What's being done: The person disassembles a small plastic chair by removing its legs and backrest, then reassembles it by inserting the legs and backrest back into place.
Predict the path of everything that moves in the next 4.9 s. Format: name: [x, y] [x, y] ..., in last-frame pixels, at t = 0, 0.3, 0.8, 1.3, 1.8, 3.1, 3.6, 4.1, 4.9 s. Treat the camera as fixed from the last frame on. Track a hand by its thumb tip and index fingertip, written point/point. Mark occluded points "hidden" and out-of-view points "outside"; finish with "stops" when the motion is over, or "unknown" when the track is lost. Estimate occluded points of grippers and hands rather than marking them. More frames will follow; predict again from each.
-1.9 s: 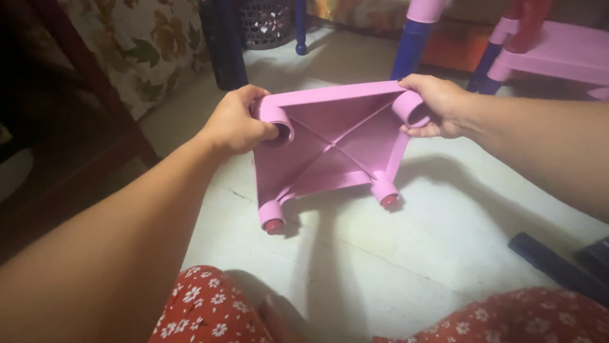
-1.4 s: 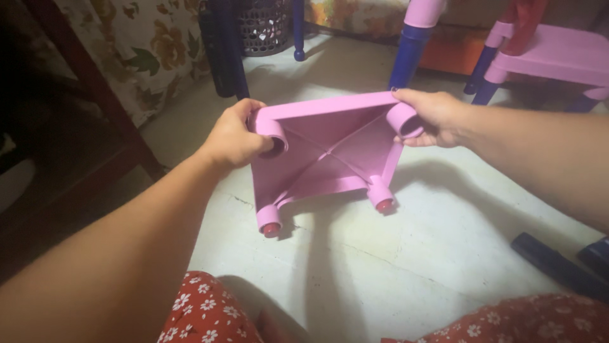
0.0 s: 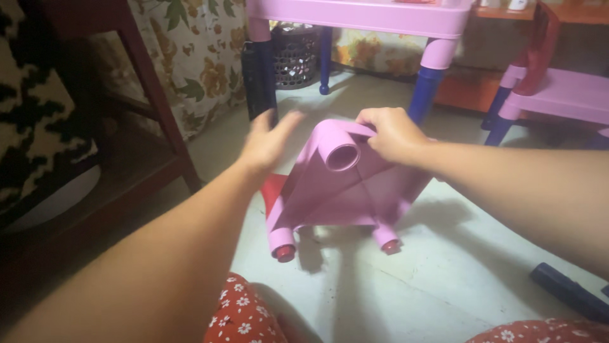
pink plastic chair seat: [354, 181] [346, 173] [347, 174] [357, 207] [354, 227] [353, 221] [314, 194] [302, 195] [307, 189]
red plastic chair backrest: [272, 191] [266, 161] [304, 131] [328, 106] [337, 111] [390, 104] [433, 126] [426, 185] [429, 184]
left hand: [301, 113]/[267, 108] [279, 165]/[274, 199] [288, 169]/[294, 175] [297, 196]/[305, 192] [296, 219]/[299, 216] [313, 180]/[315, 182] [311, 142]/[295, 135] [317, 155]/[304, 140] [335, 136]/[310, 116]
right hand: [374, 137]/[357, 126] [377, 138]/[359, 124] [362, 174]/[348, 157] [407, 179]/[403, 196] [406, 208]/[420, 218] [414, 198]/[427, 190] [370, 90]/[377, 56] [367, 145]/[379, 127] [362, 140]/[377, 131]

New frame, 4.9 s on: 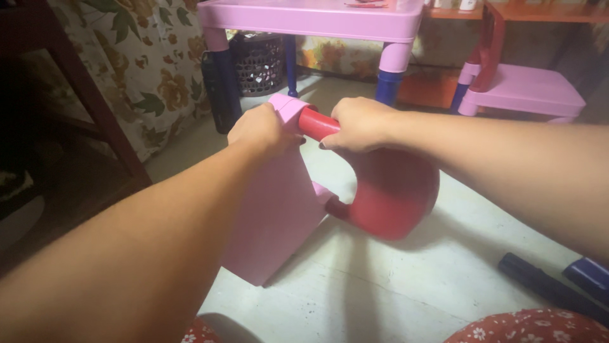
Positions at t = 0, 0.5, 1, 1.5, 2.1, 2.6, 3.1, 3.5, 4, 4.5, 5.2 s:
pink plastic chair seat: [274, 202] [274, 195] [267, 189] [273, 189] [282, 187] [286, 197] [325, 164] [303, 169] [303, 173] [296, 172] [299, 159]
red plastic chair backrest: [395, 186] [399, 180] [399, 167] [413, 171] [394, 167] [399, 196] [396, 211] [369, 221] [369, 226] [369, 221] [355, 213]
left hand: [299, 145]/[273, 126] [301, 136]/[274, 119] [287, 123]/[255, 108] [287, 124]/[263, 115] [288, 134]/[276, 125] [279, 152]/[280, 140] [234, 197]/[240, 186] [328, 140]/[286, 108] [319, 141]/[298, 131] [315, 137]/[295, 130] [331, 123]/[302, 101]
right hand: [325, 148]/[340, 137] [328, 139]/[347, 127] [328, 135]/[344, 122] [345, 140]/[353, 125] [366, 96]/[370, 117] [410, 154]/[411, 160] [388, 126]/[398, 115] [339, 125]/[350, 106] [331, 127]/[342, 100] [331, 123]/[339, 101] [330, 109]/[321, 105]

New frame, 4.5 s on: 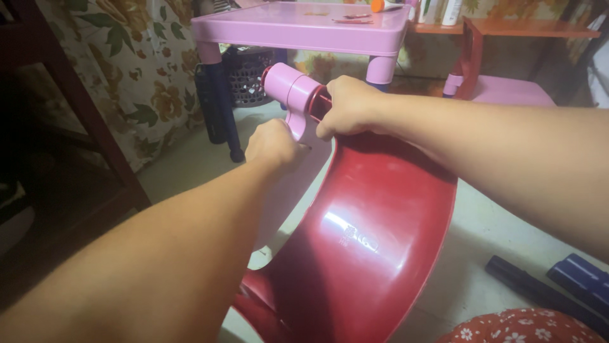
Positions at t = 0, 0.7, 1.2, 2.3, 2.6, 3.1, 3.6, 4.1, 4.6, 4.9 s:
pink plastic chair seat: [290, 186] [293, 173] [293, 171] [303, 99] [305, 100] [301, 120] [307, 111] [289, 106] [225, 141] [267, 164]
red plastic chair backrest: [364, 233] [350, 227] [350, 234] [347, 218] [339, 237] [340, 246] [345, 242] [342, 240] [361, 247] [407, 233]
left hand: [309, 151]/[289, 143] [325, 137]/[296, 116] [327, 133]/[306, 122] [290, 124]/[261, 88] [299, 78]/[276, 94] [279, 83]/[279, 96] [273, 80]/[276, 88] [250, 67]/[253, 71] [145, 65]/[174, 75] [206, 99]/[232, 108]
right hand: [324, 138]/[333, 116] [323, 124]/[314, 121] [322, 128]/[318, 126] [330, 146]/[327, 122] [299, 160]/[295, 136] [291, 157]/[287, 154] [286, 154]/[283, 152] [282, 173]/[278, 158] [288, 183]/[282, 169] [342, 155]/[343, 150]

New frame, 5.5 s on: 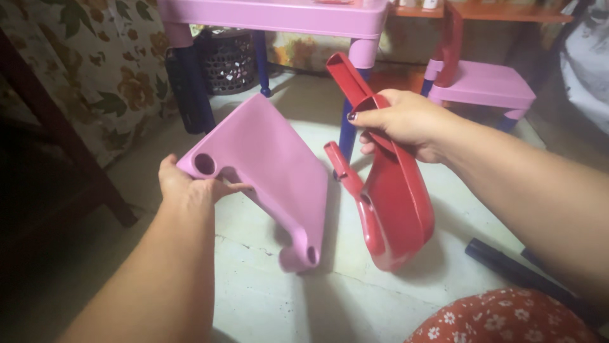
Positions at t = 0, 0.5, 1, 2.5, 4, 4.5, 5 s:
pink plastic chair seat: [271, 167] [252, 190] [245, 201] [239, 213] stops
red plastic chair backrest: [395, 195] [368, 192] [338, 194] [275, 173] [241, 201] [229, 200] [220, 195]
left hand: [174, 159]/[210, 151] [160, 208]/[195, 193] [167, 233]/[185, 211] [180, 221]/[186, 224] [242, 206]/[246, 209] [287, 184]/[255, 183] [414, 127]/[406, 119]
right hand: [354, 120]/[356, 121] [326, 125]/[330, 124] [277, 183]/[274, 159] [298, 239]/[278, 233] [303, 247]/[283, 247] [347, 207]/[333, 188] [439, 117]/[440, 120]

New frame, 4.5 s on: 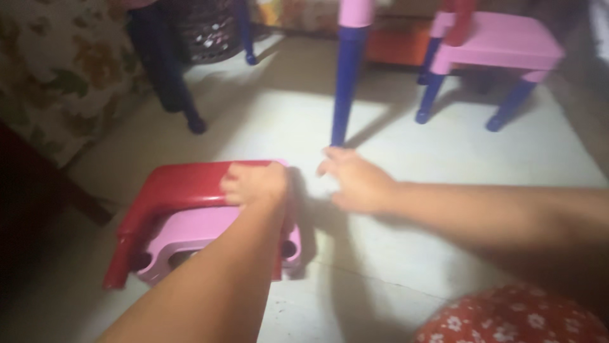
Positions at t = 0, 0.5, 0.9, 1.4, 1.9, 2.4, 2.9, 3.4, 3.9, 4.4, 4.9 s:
red plastic chair backrest: [209, 186] [146, 201] stops
small pink chair with red backrest and blue legs: [490, 43] [490, 43] [490, 43] [491, 46] [503, 23] [492, 39] [513, 33] [551, 29] [591, 97] [550, 152] [457, 170]
left hand: [271, 170]/[235, 170] [415, 98]/[406, 88] [436, 57]/[425, 53] [442, 46]/[428, 47] [455, 34]/[431, 45] [469, 28]/[448, 32] [481, 8]/outside outside [498, 16]/outside [425, 50]/outside [368, 90]/[351, 39]
right hand: [339, 195]/[323, 173] [444, 84]/[444, 88] [487, 27]/outside [462, 29]/[483, 14] [498, 17]/[508, 29] [481, 82]/[471, 97] [493, 68]/[475, 71] [512, 73]/[482, 66] [485, 108]/[449, 102] [436, 126]/[403, 113] [411, 143]/[389, 140]

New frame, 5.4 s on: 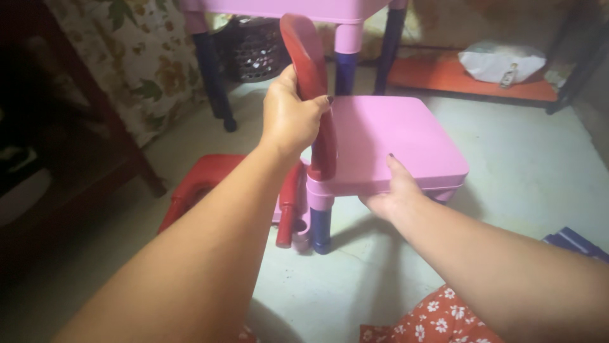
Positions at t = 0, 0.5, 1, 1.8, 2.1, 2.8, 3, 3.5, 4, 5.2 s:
small pink chair with red backrest and blue legs: [376, 145] [341, 143] [329, 144] [337, 148] [343, 152] [336, 143] [339, 143] [339, 142] [333, 145] [361, 146]
left hand: [326, 102]/[321, 76] [286, 99]/[281, 70] [269, 100]/[263, 74] [295, 173]/[272, 166] [294, 171]/[275, 162] [304, 176]/[281, 170] [303, 178]/[285, 170] [305, 180]/[287, 173] [304, 180]/[284, 175] [335, 182]/[326, 166]
right hand: [389, 153]/[373, 154] [355, 151]/[340, 153] [343, 155]/[325, 165] [387, 199]/[385, 190] [409, 160]/[398, 187] [256, 157]/[271, 131] [265, 159]/[274, 132] [266, 159]/[275, 133] [250, 134]/[257, 128] [294, 148]/[290, 135]

